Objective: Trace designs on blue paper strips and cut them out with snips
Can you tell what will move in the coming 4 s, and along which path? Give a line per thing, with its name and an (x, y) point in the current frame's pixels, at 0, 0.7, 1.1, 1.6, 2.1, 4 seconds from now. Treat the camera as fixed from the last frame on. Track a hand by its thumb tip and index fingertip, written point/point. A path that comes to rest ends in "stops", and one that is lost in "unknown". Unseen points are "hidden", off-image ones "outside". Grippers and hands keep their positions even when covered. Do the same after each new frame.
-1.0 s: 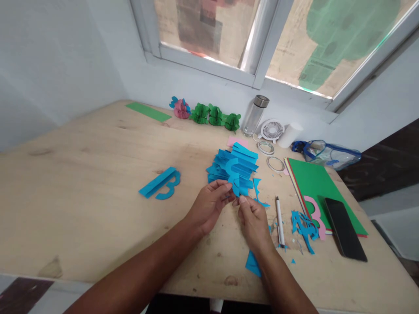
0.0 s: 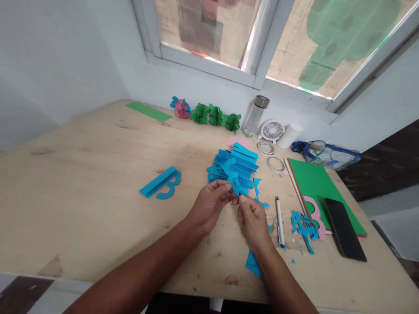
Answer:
small black thread snips: (238, 199) (239, 200) (239, 200) (246, 190) (262, 190) (273, 188)
blue 3-shaped paper cutout: (230, 175) (232, 175) (231, 175) (231, 176) (247, 191) (195, 197)
left hand: (236, 186)/(230, 188) (236, 186)/(231, 188) (236, 186)/(232, 189) (235, 186)/(229, 187) (246, 201)/(238, 200) (230, 199)/(229, 196)
right hand: (241, 195)/(233, 208) (241, 196)/(233, 208) (241, 196)/(234, 208) (249, 193)/(239, 204) (253, 191)/(250, 199) (265, 190)/(259, 195)

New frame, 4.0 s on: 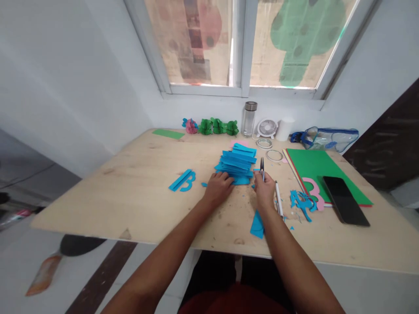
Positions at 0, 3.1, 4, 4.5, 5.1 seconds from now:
small black thread snips: (263, 169) hidden (237, 177) stops
folded blue paper strip with traced design: (180, 180) (226, 160) (221, 162) stops
left hand: (233, 186)/(233, 184) (234, 164)/(233, 168) (231, 164)/(229, 168) stops

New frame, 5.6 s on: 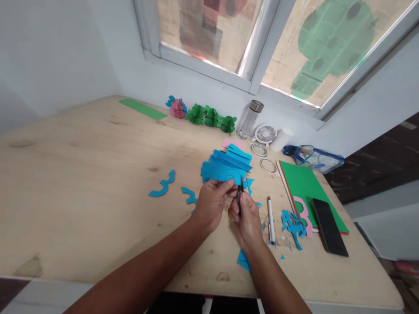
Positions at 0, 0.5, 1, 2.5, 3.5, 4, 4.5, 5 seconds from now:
right hand: (242, 192)/(237, 206) (243, 192)/(237, 206) (243, 192)/(236, 203) (242, 192)/(231, 201) stops

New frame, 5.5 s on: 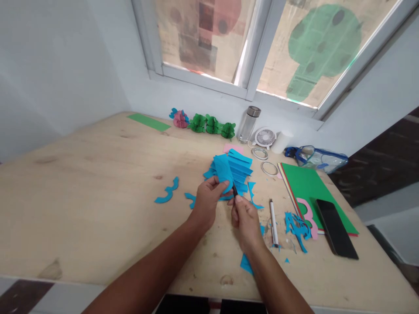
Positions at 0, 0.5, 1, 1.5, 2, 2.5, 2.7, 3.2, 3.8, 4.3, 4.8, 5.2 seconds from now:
folded blue paper strip with traced design: (224, 174) (224, 174) (224, 175) (226, 176) (226, 176) (228, 177) (228, 176) (227, 176) (229, 178) stops

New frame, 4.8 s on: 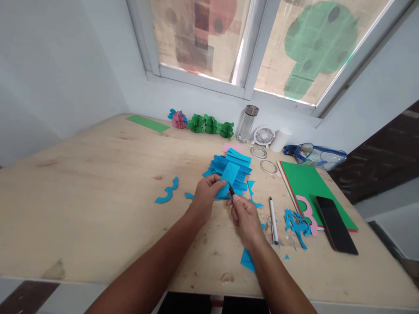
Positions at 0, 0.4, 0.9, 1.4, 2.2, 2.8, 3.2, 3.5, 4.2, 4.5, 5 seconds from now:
small black thread snips: (231, 191) (232, 191) (232, 191) (231, 191) (231, 191) (231, 192) (233, 191) (237, 189) (237, 196) (238, 199) (238, 205)
folded blue paper strip with traced design: (228, 178) (229, 179) (229, 179) (229, 179) (229, 179) (229, 179) (228, 180) (229, 180) (233, 184) stops
left hand: (228, 182)/(223, 187) (229, 183)/(225, 188) (228, 183)/(224, 188) (228, 182)/(223, 187) (228, 183)/(224, 187) (228, 182)/(222, 186) (229, 181)/(221, 186) (233, 184)/(228, 184) (237, 188)/(231, 189) (239, 189)/(233, 191) (235, 185)/(230, 189)
right hand: (234, 194)/(228, 206) (235, 193)/(229, 206) (234, 194)/(228, 206) (234, 194)/(228, 208) (234, 194)/(228, 207) (234, 195)/(227, 208) (235, 194)/(229, 207) (239, 193)/(236, 208) (239, 193)/(237, 209) (240, 192)/(236, 208) (240, 191)/(232, 204)

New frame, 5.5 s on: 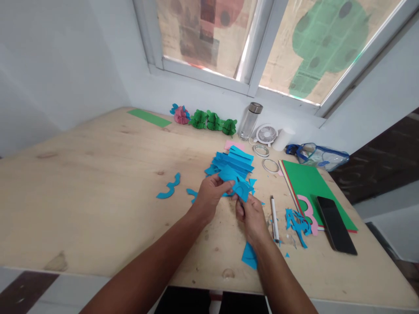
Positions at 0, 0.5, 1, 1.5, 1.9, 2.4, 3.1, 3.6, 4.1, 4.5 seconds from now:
right hand: (241, 191)/(234, 203) (239, 192)/(234, 201) (240, 191)/(236, 200) (238, 192)/(235, 202) (240, 192)/(234, 202) (239, 191)/(236, 205) (238, 192)/(236, 204) (239, 191)/(240, 209) stops

